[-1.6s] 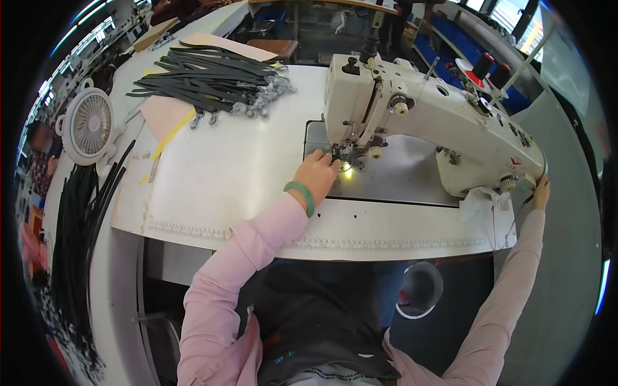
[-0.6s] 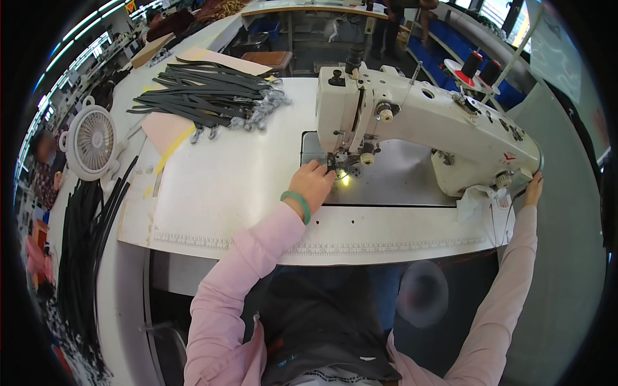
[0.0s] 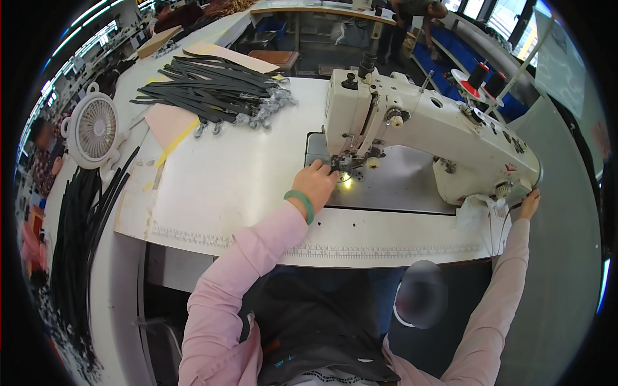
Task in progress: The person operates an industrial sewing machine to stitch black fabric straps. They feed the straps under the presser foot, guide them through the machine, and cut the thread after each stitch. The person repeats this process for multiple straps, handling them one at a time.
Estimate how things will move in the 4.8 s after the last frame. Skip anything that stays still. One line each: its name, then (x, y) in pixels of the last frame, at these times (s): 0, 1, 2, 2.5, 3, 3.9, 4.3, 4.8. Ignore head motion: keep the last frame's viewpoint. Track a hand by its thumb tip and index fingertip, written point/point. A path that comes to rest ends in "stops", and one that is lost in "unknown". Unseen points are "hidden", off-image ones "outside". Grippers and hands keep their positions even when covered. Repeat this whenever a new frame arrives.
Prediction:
black strap with metal clasp: (334, 164) (324, 125) hidden hidden hidden hidden hidden hidden
black strap with metal clasp: hidden hidden (219, 183) (310, 233) (333, 231) (333, 227) (336, 232) (339, 229)
left hand: (326, 186)/(333, 174) (313, 152)/(312, 150) (309, 264)/(305, 253) (286, 167)/(284, 148) (329, 192)/(330, 168) (325, 194)/(335, 180) (326, 193)/(336, 177) (327, 190)/(341, 175)
right hand: (537, 187)/(533, 185) (538, 182)/(532, 179) (317, 280)/(302, 270) (327, 314)/(328, 312) (337, 301)/(336, 294) (538, 153)/(539, 157) (539, 152)/(539, 155) (538, 191)/(534, 188)

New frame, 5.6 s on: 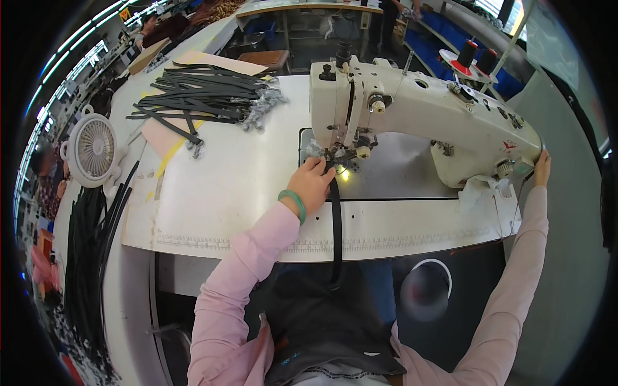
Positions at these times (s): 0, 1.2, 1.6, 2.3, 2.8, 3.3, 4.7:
black strap with metal clasp: (337, 226) (337, 225) (333, 227) (331, 224) (337, 224) (337, 225) (335, 205)
right hand: (544, 149)/(541, 150) (532, 174)/(533, 173) (541, 134)/(540, 132) (543, 137)/(542, 139) (540, 161)/(535, 160) (543, 142)/(541, 146) (345, 239)/(336, 228)

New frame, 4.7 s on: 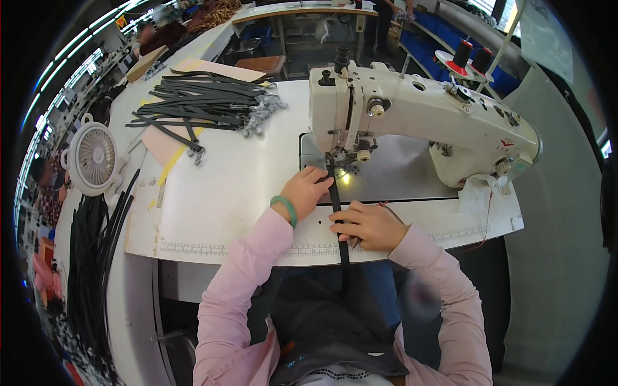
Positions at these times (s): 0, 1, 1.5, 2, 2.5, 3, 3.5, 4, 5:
black strap with metal clasp: hidden (292, 103) (304, 130) (287, 131) (262, 120) (83, 190) hidden hidden hidden
black strap with metal clasp: (337, 208) (336, 208) (341, 224) (336, 197) (334, 187) (335, 182) (332, 182) (335, 194) (334, 194)
metal thread snips: (353, 240) (364, 218) (359, 226) (353, 234) (355, 230) (356, 229) (357, 231) (350, 234) (344, 237)
left hand: (323, 191)/(330, 181) (299, 114)/(297, 104) (295, 188)/(296, 175) (294, 187)/(293, 168) (263, 162)/(260, 138) (50, 290)/(52, 272) (173, 212)/(179, 199) (324, 193)/(330, 184) (325, 201)/(329, 181)
right hand: (348, 241)/(339, 231) (357, 212)/(355, 202) (334, 180)/(333, 171) (345, 225)/(336, 218) (350, 225)/(341, 219) (348, 222)/(341, 218) (349, 225)/(343, 221) (347, 230)/(341, 227) (342, 233)/(337, 229)

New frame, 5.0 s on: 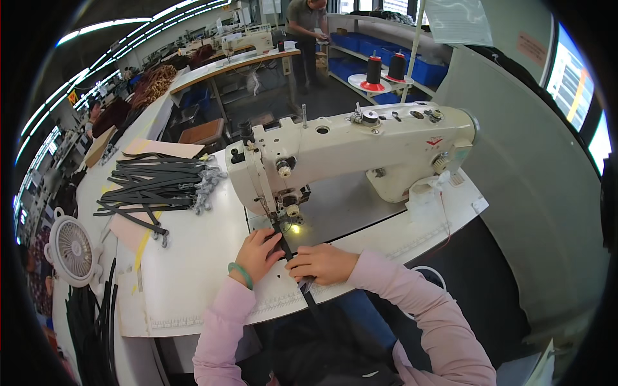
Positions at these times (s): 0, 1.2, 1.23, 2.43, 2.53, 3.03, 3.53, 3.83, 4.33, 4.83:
black strap with metal clasp: (286, 247) (284, 241) (284, 241) (279, 228) (279, 227) (271, 214) (251, 165) (252, 161) (229, 188) (225, 205)
metal thread snips: (306, 283) (312, 281) (312, 281) (324, 278) (331, 273) (352, 258) (469, 145) hidden hidden hidden
left hand: (281, 255)/(278, 236) (288, 257)/(283, 234) (288, 257)/(283, 234) (280, 246)/(282, 239) (279, 244)/(281, 238) (267, 221)/(269, 215) (272, 214)/(270, 215) (273, 214)/(276, 209) (268, 226)/(262, 226) (272, 227)/(272, 223)
right hand: (303, 280)/(297, 277) (308, 275)/(298, 273) (308, 274)/(298, 273) (315, 271)/(309, 266) (321, 266)/(317, 260) (342, 248)/(336, 244) (460, 138)/(458, 128) (482, 114)/(484, 114) (479, 130)/(476, 133) (480, 127)/(479, 130)

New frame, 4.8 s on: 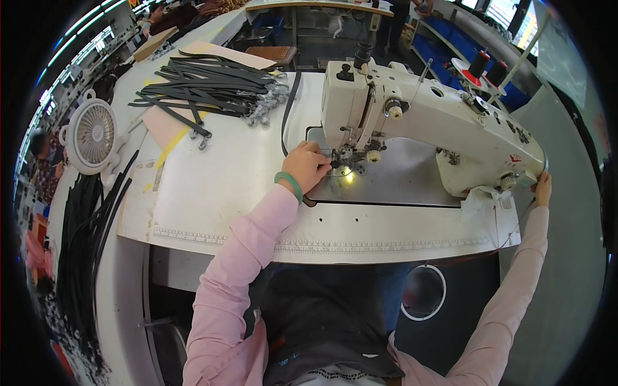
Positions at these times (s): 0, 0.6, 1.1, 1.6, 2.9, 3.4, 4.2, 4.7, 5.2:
black strap with metal clasp: (285, 125) (285, 123) (283, 126) (284, 131) (287, 171) (293, 187) (309, 259) (344, 285) (339, 270)
metal thread snips: hidden hidden (536, 190) (536, 189) (538, 191) (428, 228) (349, 230) (343, 229) (340, 236)
left hand: (327, 166)/(328, 162) (329, 165)/(329, 160) (327, 164)/(327, 159) (328, 162)/(329, 158) (343, 203)/(342, 193) (348, 221)/(339, 215) (347, 281)/(350, 267) (339, 317)/(344, 304) (331, 295)/(325, 285)
right hand: (543, 169)/(540, 171) (539, 181)/(534, 178) (539, 178)/(533, 176) (540, 179)/(532, 176) (541, 187)/(536, 185) (417, 218)/(418, 213) (345, 226)/(337, 217) (343, 229)/(335, 222) (344, 233)/(338, 231)

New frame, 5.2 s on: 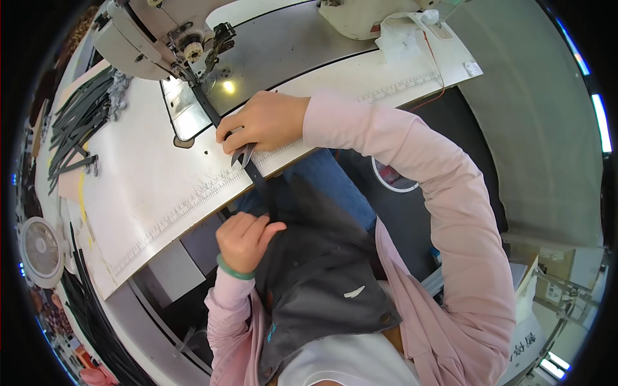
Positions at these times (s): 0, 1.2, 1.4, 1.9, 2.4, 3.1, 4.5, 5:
black strap with metal clasp: (265, 191) (239, 158) (228, 134) (221, 121) (221, 119) (219, 114) (198, 86) (203, 79)
metal thread snips: (243, 154) (245, 154) (246, 154) (246, 154) (253, 151) (255, 147) (243, 112) hidden
left hand: (276, 223)/(261, 216) (212, 128)/(205, 106) (214, 127)/(206, 106) (214, 128)/(206, 105) (215, 126)/(207, 102) (221, 122)/(212, 99) (207, 112)/(207, 101) (211, 102)/(210, 98)
right hand: (247, 148)/(236, 151) (247, 150)/(236, 148) (246, 150)/(236, 148) (246, 149)/(234, 147) (248, 146)/(235, 145) (247, 148)/(232, 144) (247, 106)/(222, 99) outside

